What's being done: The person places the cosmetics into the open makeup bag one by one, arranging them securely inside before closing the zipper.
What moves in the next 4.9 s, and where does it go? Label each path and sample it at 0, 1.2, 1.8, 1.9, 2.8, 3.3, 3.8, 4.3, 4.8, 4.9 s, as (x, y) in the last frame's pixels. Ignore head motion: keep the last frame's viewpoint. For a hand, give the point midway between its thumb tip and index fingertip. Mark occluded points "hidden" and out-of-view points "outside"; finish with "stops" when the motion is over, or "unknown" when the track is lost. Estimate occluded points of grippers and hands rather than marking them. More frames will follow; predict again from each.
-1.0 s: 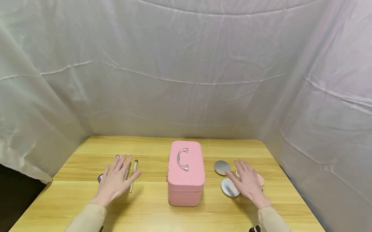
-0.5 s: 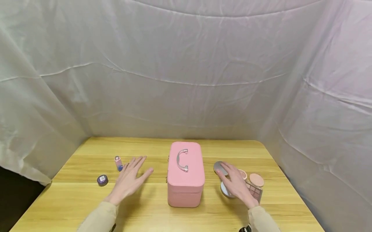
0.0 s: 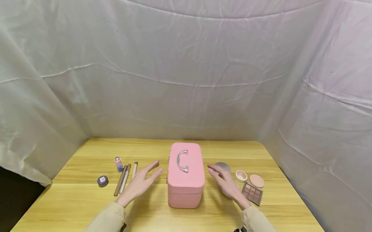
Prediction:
pink makeup case: (185, 176) (185, 173) (186, 172) (186, 172) (184, 172) (182, 172) (181, 172) (179, 172) stops
left hand: (161, 164) (173, 166) (172, 163) (172, 163) (173, 161) (173, 157) (164, 155) (155, 155) (146, 158) (145, 159)
right hand: (210, 168) (202, 166) (202, 164) (202, 163) (196, 153) (187, 152) (200, 165) (201, 171) stops

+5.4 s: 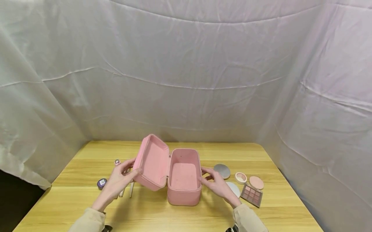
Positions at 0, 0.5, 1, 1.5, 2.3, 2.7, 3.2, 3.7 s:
eyeshadow palette: (251, 196) (251, 196) (251, 196) (251, 196) (250, 195) (251, 191) (246, 171) (227, 158)
right hand: (201, 173) (201, 173) (217, 174) (246, 186) (249, 193) (250, 191) (244, 171) (225, 157)

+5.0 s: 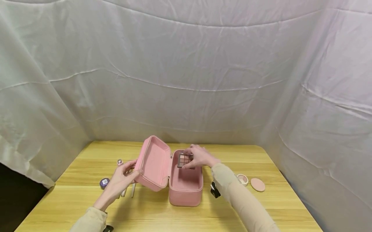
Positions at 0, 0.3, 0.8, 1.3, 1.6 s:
eyeshadow palette: (187, 160) (185, 162) (183, 172) stops

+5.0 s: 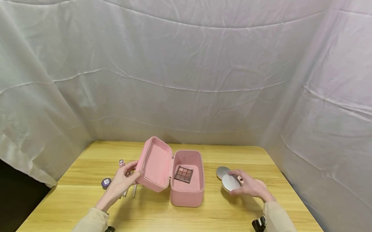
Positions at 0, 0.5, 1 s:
bright silver round compact: (231, 184) (225, 172) (215, 162)
right hand: (230, 183) (224, 172) (214, 162)

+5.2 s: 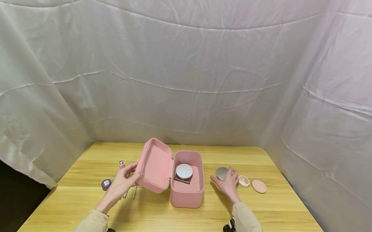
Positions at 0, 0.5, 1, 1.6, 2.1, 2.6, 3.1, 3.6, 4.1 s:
gray round compact: (223, 174) (222, 174) (221, 173) (220, 173) (220, 172) (219, 167) (218, 159) (212, 154) (203, 153)
right hand: (223, 172) (221, 174) (219, 174) (219, 173) (220, 174) (219, 169) (219, 161) (212, 155) (204, 154)

